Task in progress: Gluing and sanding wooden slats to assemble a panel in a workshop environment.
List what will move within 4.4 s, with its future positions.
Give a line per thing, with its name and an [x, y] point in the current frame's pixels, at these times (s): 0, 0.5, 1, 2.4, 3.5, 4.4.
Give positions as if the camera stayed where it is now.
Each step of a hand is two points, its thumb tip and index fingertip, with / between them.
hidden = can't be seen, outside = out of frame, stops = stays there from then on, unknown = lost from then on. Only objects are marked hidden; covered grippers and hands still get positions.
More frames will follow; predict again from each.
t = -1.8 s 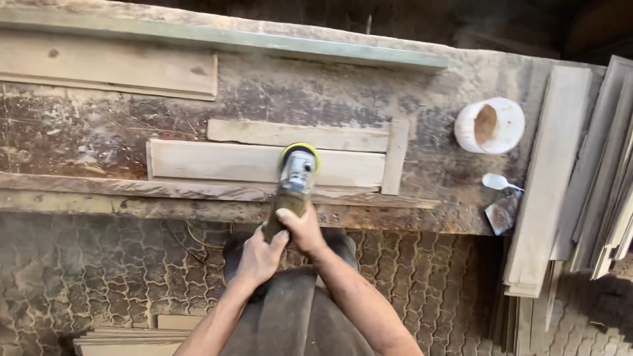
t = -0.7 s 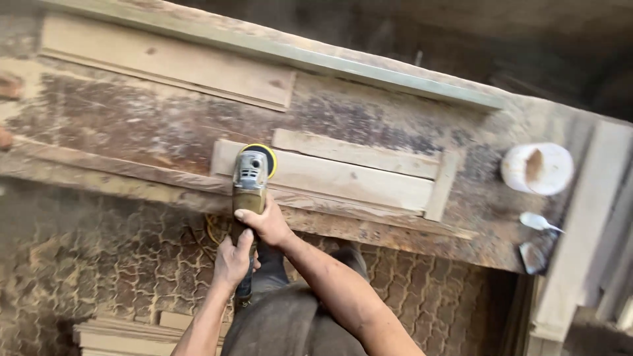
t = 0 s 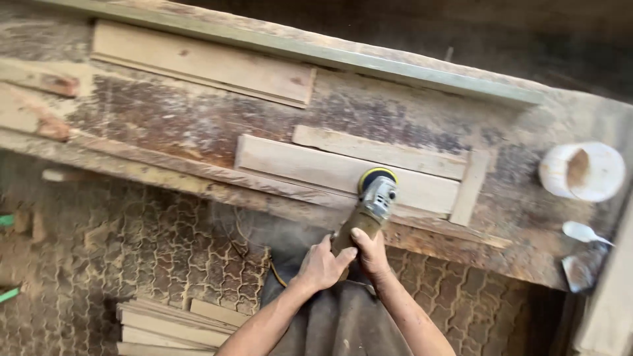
angle grinder with yellow sanding disc: [368, 212] [228, 200] [400, 211] [370, 214] [168, 218] [222, 300]
pale grooved wooden board: [346, 175] [346, 175] [346, 175] [346, 175] [346, 175] [288, 133]
left hand: [354, 252]/[337, 242] [233, 239]/[245, 249] [382, 249]/[364, 237] [358, 257]/[347, 249] [187, 253]/[179, 242] [245, 303]/[225, 303]
right hand: [357, 231]/[351, 221] [220, 227]/[228, 209] [384, 231]/[381, 221] [357, 241]/[357, 227] [161, 254]/[172, 230] [271, 134]/[289, 131]

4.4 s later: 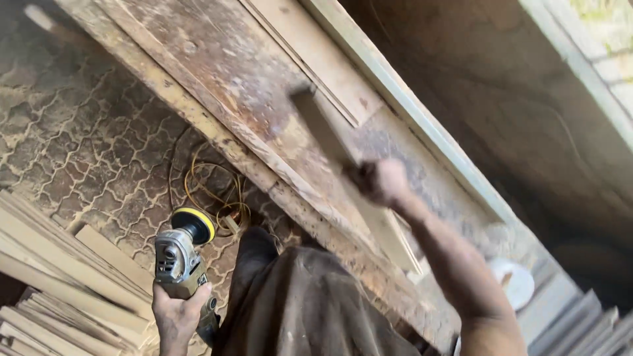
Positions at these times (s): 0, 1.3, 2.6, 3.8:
angle grinder with yellow sanding disc: [183, 267] [138, 256] [256, 260] [252, 274]
pale grooved wooden board: [354, 178] [348, 237] [376, 259] [375, 255]
left hand: [207, 286]/[181, 270] [164, 265]/[129, 256] [263, 285]/[245, 258] [255, 304]/[235, 277]
right hand: [348, 172]/[359, 180] [198, 308]/[211, 276] [349, 275]/[365, 234] [350, 269]/[366, 227]

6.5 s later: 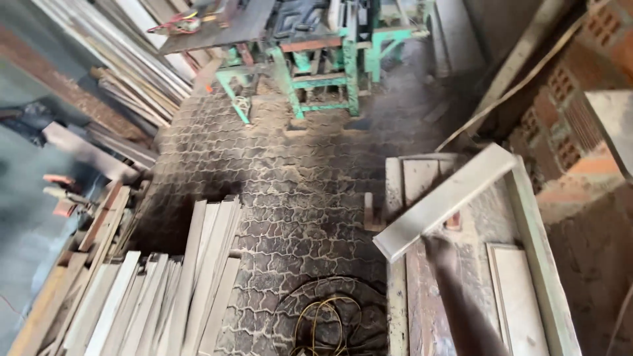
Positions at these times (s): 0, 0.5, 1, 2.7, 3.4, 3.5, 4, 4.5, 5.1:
pale grooved wooden board: [447, 202] [382, 193] stops
pale grooved wooden board with knots: [519, 302] [519, 302] [469, 343] outside outside stops
right hand: [422, 238]/[432, 246] outside/[436, 352] outside outside outside outside outside outside outside

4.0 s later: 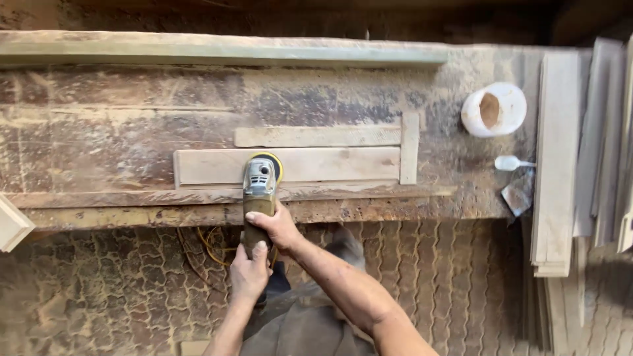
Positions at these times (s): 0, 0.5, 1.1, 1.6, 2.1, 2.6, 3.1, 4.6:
angle grinder with yellow sanding disc: [259, 198] [331, 172] [359, 177] [381, 189] [271, 201] [201, 203] [332, 183] [321, 191]
left hand: [263, 243]/[259, 245] [341, 216]/[328, 217] [365, 216]/[353, 219] [376, 229]/[352, 228] [268, 246]/[267, 248] [212, 242]/[225, 248] [331, 225]/[315, 222] [314, 236]/[301, 233]
right hand: [249, 216]/[254, 202] [333, 191]/[335, 178] [363, 192]/[362, 180] [376, 205]/[368, 199] [257, 223]/[262, 212] [190, 222]/[200, 204] [325, 204]/[328, 187] [310, 215]/[308, 203]

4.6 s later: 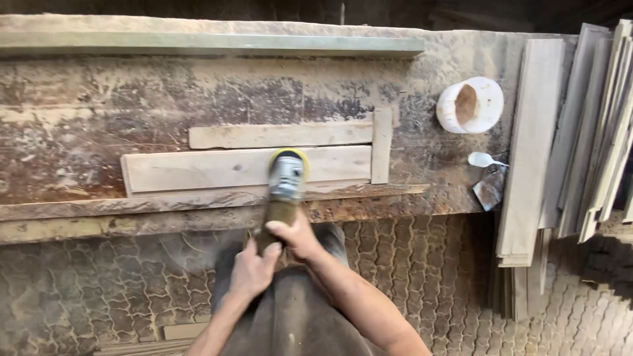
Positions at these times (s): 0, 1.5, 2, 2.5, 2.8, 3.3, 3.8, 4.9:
angle grinder with yellow sanding disc: [283, 198] [351, 200] [246, 223] [187, 233] [311, 202] [266, 218] [92, 298] hidden
pale grooved wooden board with knots: [247, 169] [247, 169] [247, 169] [247, 169] [247, 169] [247, 169] [247, 169] [162, 174]
left hand: [275, 245]/[264, 239] [334, 246]/[314, 239] [248, 272]/[243, 266] [200, 282]/[207, 279] [305, 248]/[292, 246] [270, 268]/[267, 261] [94, 340]/[107, 320] unknown
right hand: [270, 226]/[270, 211] [334, 224]/[332, 212] [235, 256]/[240, 235] [178, 270]/[187, 246] [298, 229]/[300, 216] [258, 250]/[260, 238] [103, 343]/[127, 296] [223, 157]/[232, 143]

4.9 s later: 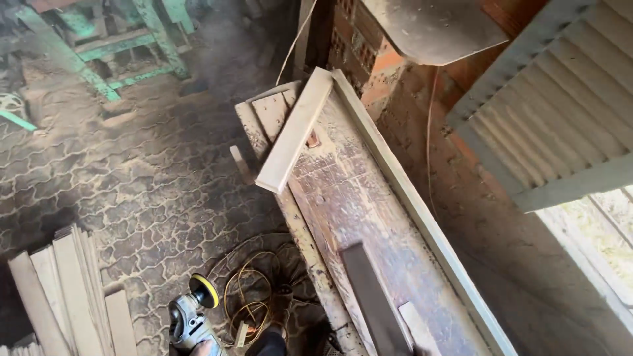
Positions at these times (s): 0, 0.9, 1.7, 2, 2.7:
angle grinder with yellow sanding disc: hidden [229, 266] [389, 215] [390, 205] hidden
pale grooved wooden board: [296, 130] [296, 130] [313, 134] [308, 170] [219, 273]
pale grooved wooden board with knots: [377, 302] [293, 120] [304, 145] [304, 167] [210, 277]
right hand: [396, 342]/[406, 344] [288, 270]/[295, 264] [380, 254]/[398, 248] [381, 243]/[389, 240] unknown

